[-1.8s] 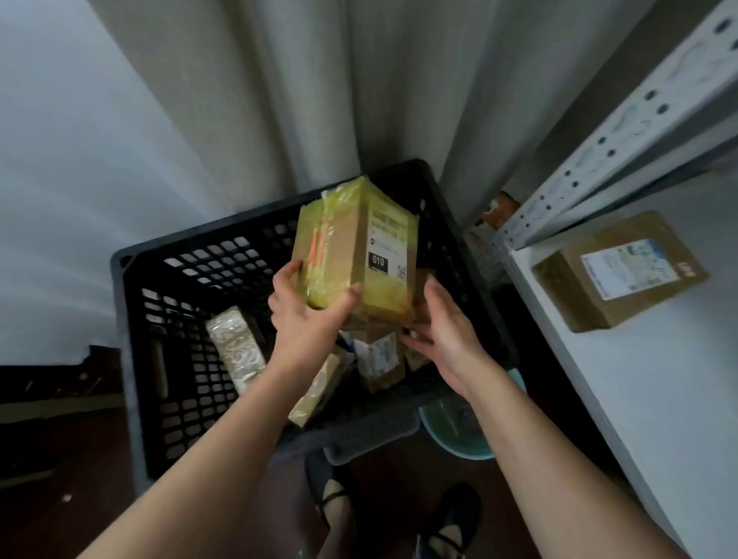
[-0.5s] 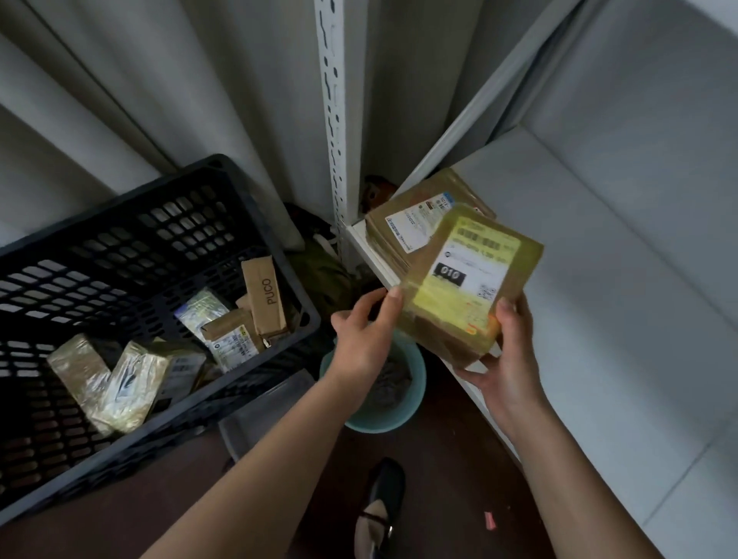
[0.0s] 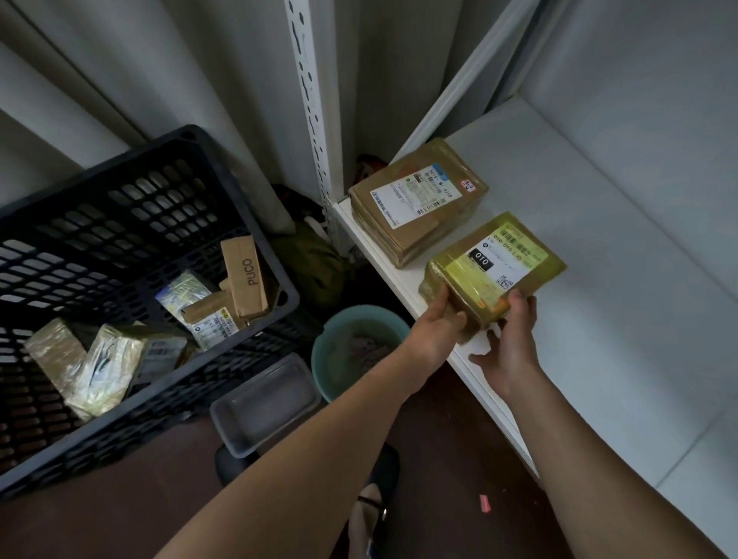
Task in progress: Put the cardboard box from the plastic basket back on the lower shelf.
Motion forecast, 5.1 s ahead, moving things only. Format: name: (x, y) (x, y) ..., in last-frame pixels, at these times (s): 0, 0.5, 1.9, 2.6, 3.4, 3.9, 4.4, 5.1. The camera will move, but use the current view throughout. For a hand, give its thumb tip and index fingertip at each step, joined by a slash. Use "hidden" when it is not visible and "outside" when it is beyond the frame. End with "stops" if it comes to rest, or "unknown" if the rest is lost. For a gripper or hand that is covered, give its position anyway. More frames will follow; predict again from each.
large yellow-taped cardboard box: (494, 274) (487, 276) (474, 285) stops
small yellowish taped box with white 010 label: (127, 367) (127, 367) (123, 345) (101, 357) (44, 317) (233, 333) (442, 405) (550, 387)
small brown box with yellow-marked label: (212, 320) (212, 320) (204, 328) (233, 337) (203, 287) (380, 337) (553, 436) (590, 445)
left hand: (462, 322)/(445, 286) (479, 333)/(459, 297) (143, 358)/(72, 320) (92, 366)/(70, 352) outside/(20, 326) (181, 349)/(209, 341) (412, 415)/(412, 406) (531, 383)/(515, 374)
right hand: (511, 290)/(520, 289) (509, 301)/(506, 292) (177, 310)/(184, 287) (228, 321)/(188, 287) (163, 264)/(197, 240) (388, 325)/(396, 299) (599, 469)/(601, 459) (644, 468)/(647, 461)

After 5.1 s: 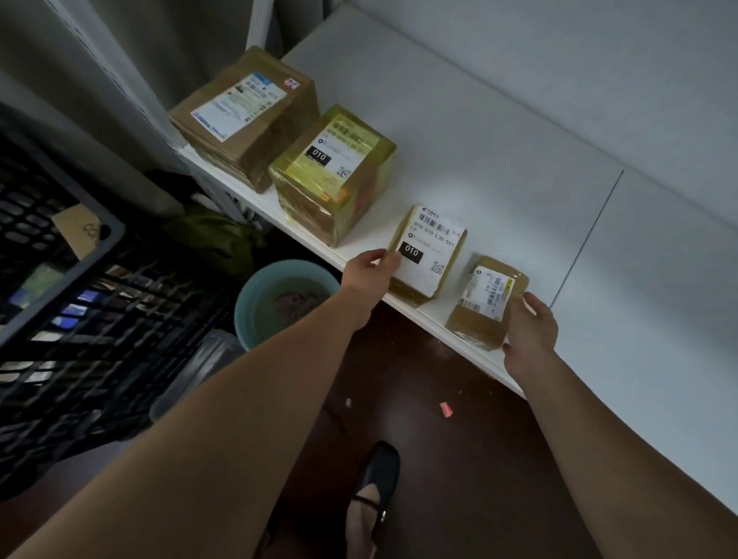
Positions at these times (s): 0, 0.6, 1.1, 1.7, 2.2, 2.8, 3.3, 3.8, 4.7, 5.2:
small brown box with yellow-marked label: (487, 302) (481, 285) (479, 290) stops
long shiny taped box with red sticker: outside outside outside outside outside outside outside outside outside (127, 302)
brown box with white 'ody' print: outside outside outside outside outside outside (13, 348) outside (41, 266) (201, 367)
left hand: (397, 249)/(389, 252) (392, 239)/(391, 237) (391, 240)/(378, 238) (274, 229)/(277, 247) outside outside outside outside outside (128, 388)/(72, 354)
right hand: (515, 292)/(522, 289) (474, 302)/(510, 283) (467, 310)/(505, 294) (392, 280)/(401, 266) (18, 239)/(4, 258) outside/(27, 327) (50, 368)/(44, 318) outside (87, 321)/(148, 232) (267, 421)/(281, 299)

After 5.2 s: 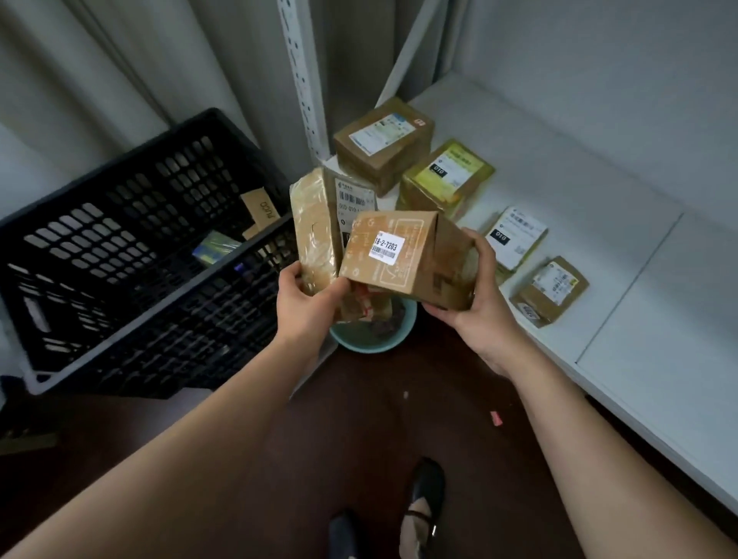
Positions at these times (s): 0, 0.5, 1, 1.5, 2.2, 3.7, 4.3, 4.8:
long shiny taped box with red sticker: (331, 236) (450, 303) (561, 374) (603, 399) (579, 407) (732, 409) outside outside
brown box with white 'ody' print: (408, 257) (497, 337) (593, 402) (673, 400) (714, 402) (619, 342) stops
left hand: (345, 276)/(304, 258) (451, 356)/(410, 312) (557, 435)/(512, 376) (605, 438)/(539, 394) (573, 435)/(516, 404) (688, 442)/(657, 395) outside outside/(718, 420)
right hand: (426, 309)/(456, 227) (576, 315)/(571, 311) (682, 398)/(645, 394) outside/(731, 409) outside/(712, 412) (728, 452)/(694, 409) outside outside

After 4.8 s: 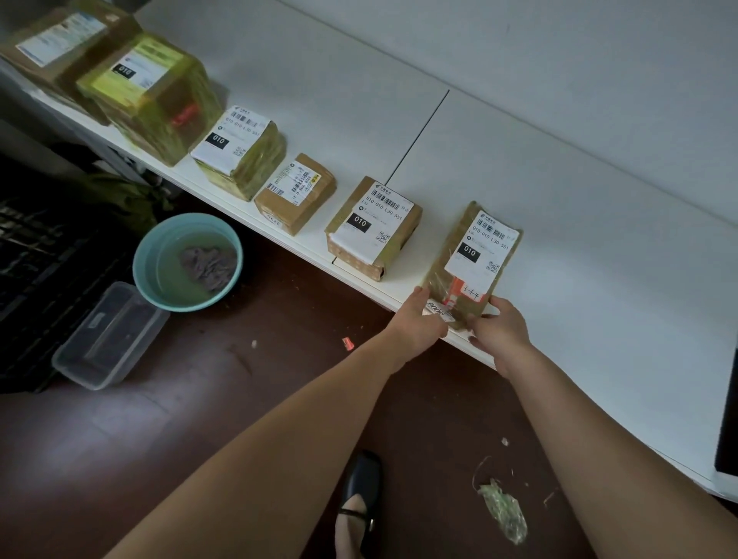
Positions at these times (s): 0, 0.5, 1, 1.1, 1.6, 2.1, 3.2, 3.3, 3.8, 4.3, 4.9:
left hand: (441, 327)/(429, 283) (215, 260)/(224, 227) outside outside outside outside outside outside outside outside outside
right hand: (462, 312)/(485, 294) (323, 237)/(336, 194) outside outside outside outside outside outside outside outside outside

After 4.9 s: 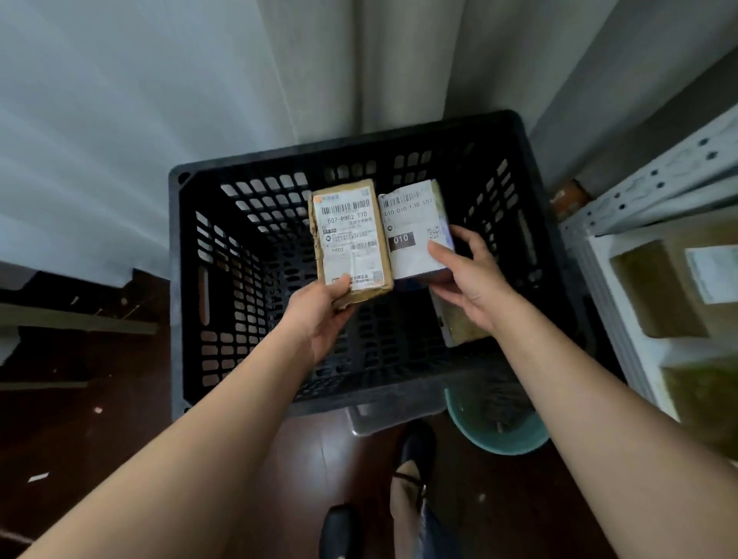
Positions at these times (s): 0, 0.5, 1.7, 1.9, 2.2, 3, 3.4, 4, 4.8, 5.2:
brown PUCO cardboard box: (351, 241) (440, 289) outside outside outside outside outside stops
blue and green box: (416, 232) (582, 333) hidden hidden outside outside outside outside stops
left hand: (349, 282)/(351, 273) (420, 348)/(396, 317) outside outside outside outside outside outside (303, 354)/(318, 346) (340, 307)/(344, 302)
right hand: (427, 247)/(443, 227) (602, 380)/(614, 346) unknown

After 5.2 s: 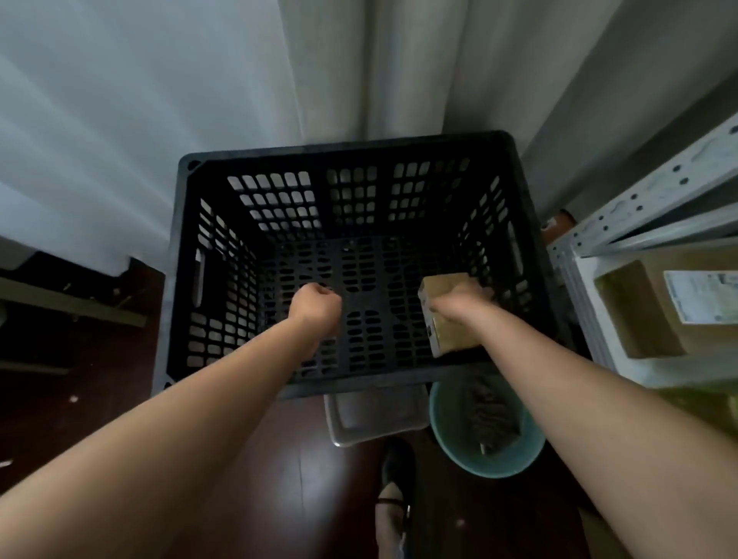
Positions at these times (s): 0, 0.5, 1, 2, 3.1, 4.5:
plain brown box with 010 label: (447, 313) (447, 307) (401, 250) outside hidden hidden
left hand: (330, 300)/(334, 298) (343, 317)/(348, 316) (359, 254)/(363, 272) outside unknown
right hand: (425, 301)/(468, 281) (432, 339)/(458, 289) (408, 269)/(431, 252) outside unknown

